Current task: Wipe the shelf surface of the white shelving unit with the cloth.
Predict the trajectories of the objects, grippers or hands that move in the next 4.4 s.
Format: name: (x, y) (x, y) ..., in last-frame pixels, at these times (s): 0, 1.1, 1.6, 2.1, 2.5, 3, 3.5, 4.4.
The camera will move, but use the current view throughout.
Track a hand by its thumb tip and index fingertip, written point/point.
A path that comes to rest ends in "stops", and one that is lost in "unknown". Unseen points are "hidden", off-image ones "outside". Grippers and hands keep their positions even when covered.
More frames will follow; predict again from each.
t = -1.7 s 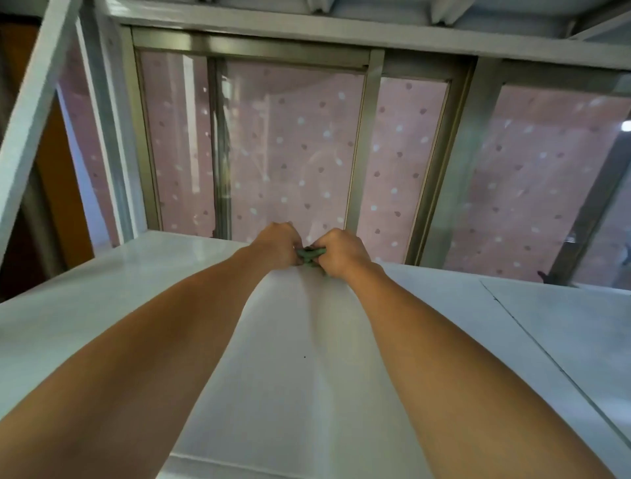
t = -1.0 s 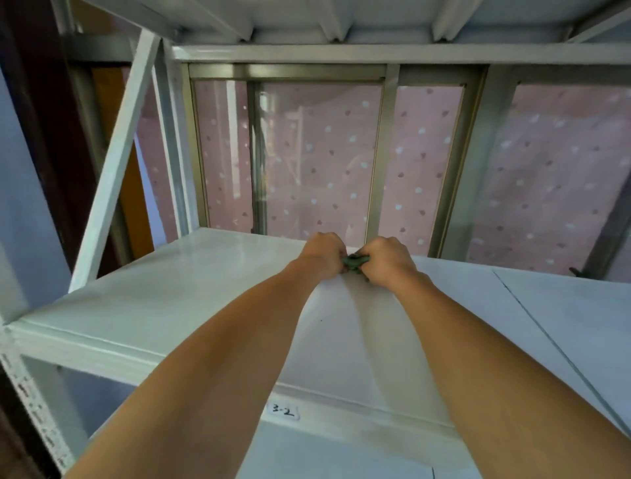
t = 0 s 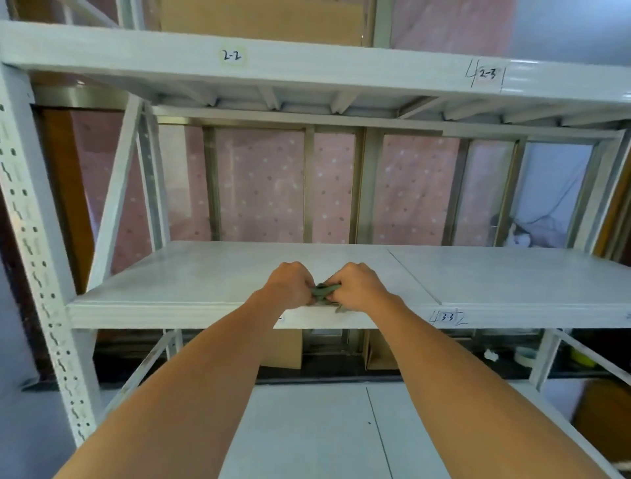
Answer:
green cloth: (323, 292) (337, 248) (339, 243) (368, 255) (392, 276) (430, 295) (444, 291) (397, 247)
left hand: (314, 295)/(311, 294) (332, 248)/(328, 249) (335, 245)/(331, 245) (363, 256)/(360, 259) (385, 276)/(381, 280) (421, 296)/(419, 299) (439, 292)/(437, 297) (393, 247)/(389, 250)
right hand: (329, 293)/(322, 285) (345, 246)/(336, 243) (347, 244)/(338, 243) (378, 255)/(366, 251) (405, 276)/(389, 272) (442, 293)/(427, 287) (463, 288)/(446, 284) (406, 246)/(397, 245)

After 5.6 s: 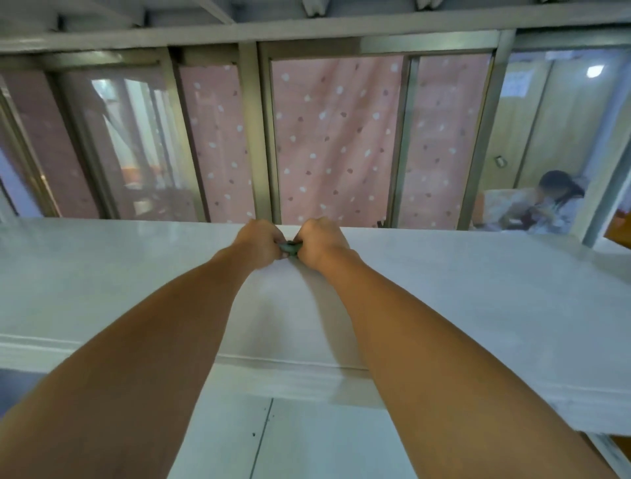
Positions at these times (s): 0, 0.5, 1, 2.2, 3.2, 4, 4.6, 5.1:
green cloth: (290, 248) (283, 276) (275, 326) (361, 260) (362, 228) (418, 240) (439, 270) (474, 326)
left hand: (285, 253)/(282, 248) (277, 280)/(272, 280) (262, 334)/(260, 331) (355, 266)/(349, 263) (356, 231)/(354, 229) (414, 244)/(408, 240) (435, 277)/(428, 270) (461, 336)/(457, 325)
right hand: (301, 245)/(300, 239) (298, 275)/(294, 267) (295, 327)/(282, 312) (373, 258)/(361, 252) (370, 228)/(363, 230) (427, 242)/(425, 237) (458, 267)/(454, 265) (499, 327)/(483, 320)

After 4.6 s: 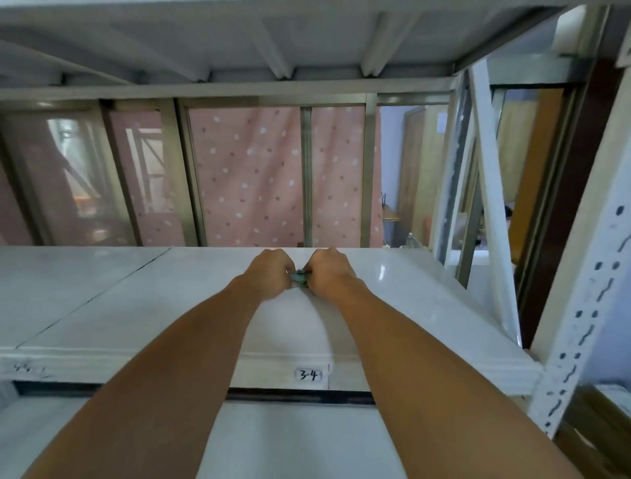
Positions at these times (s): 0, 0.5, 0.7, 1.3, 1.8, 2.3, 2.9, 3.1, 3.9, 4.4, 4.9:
green cloth: (299, 278) (291, 317) (304, 333) (367, 322) (353, 280) (351, 253) (384, 248) (399, 247) (417, 257) (436, 288) (467, 335)
left hand: (294, 284)/(291, 279) (279, 326)/(281, 318) (288, 339)/(289, 338) (358, 331)/(353, 322) (346, 286)/(342, 279) (349, 257)/(344, 257) (383, 249)/(380, 247) (395, 249)/(393, 247) (411, 255)/(411, 255) (426, 288)/(430, 292) (448, 333)/(452, 340)
right hand: (312, 275)/(313, 274) (304, 316)/(302, 313) (318, 334)/(304, 325) (377, 320)/(369, 310) (356, 278)/(357, 274) (356, 257)/(353, 251) (397, 244)/(392, 238) (412, 241)/(410, 243) (428, 252)/(426, 249) (444, 282)/(446, 277) (500, 344)/(491, 332)

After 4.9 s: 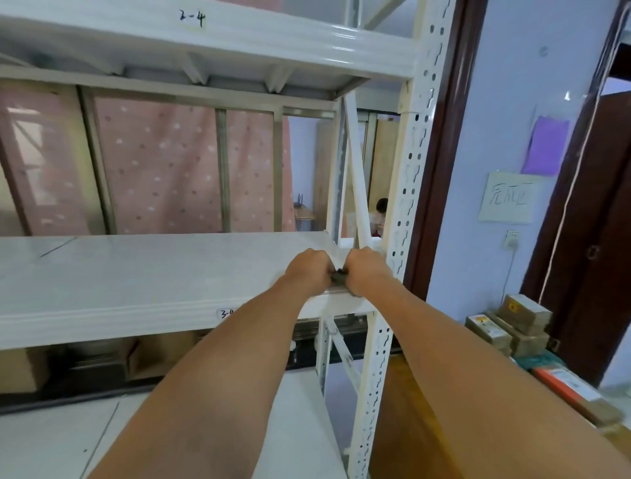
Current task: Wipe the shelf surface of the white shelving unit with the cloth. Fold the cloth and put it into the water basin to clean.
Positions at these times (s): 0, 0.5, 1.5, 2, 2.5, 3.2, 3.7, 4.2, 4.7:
green cloth: (338, 277) (337, 274) (322, 257) (284, 240) (140, 224) (11, 232) outside outside outside
left hand: (326, 276)/(329, 281) (322, 271)/(321, 275) (315, 258)/(317, 256) (268, 225)/(274, 222) (126, 194)/(133, 195) outside outside outside outside
right hand: (357, 279)/(353, 274) (355, 269)/(337, 264) (326, 257)/(326, 264) (292, 232)/(291, 232) (157, 200)/(160, 209) (31, 213)/(46, 211) outside/(20, 212) outside (10, 205)/(10, 201)

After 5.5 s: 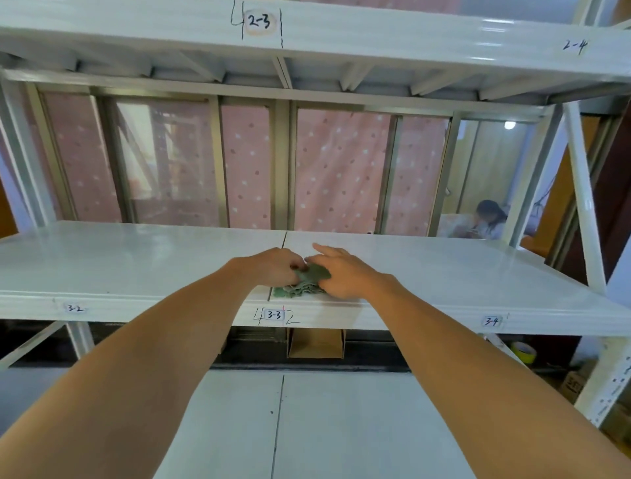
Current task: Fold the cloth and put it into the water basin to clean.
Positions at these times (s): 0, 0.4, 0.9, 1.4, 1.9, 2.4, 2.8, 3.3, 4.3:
green cloth: (306, 279) (301, 292) (310, 307) (431, 310) outside outside outside outside outside
left hand: (295, 279)/(306, 276) (284, 284)/(303, 284) (294, 313)/(286, 314) (431, 281)/(427, 284) outside outside outside outside outside
right hand: (321, 279)/(306, 259) (298, 314)/(299, 284) (321, 311)/(324, 311) (455, 294)/(449, 289) outside outside outside outside outside

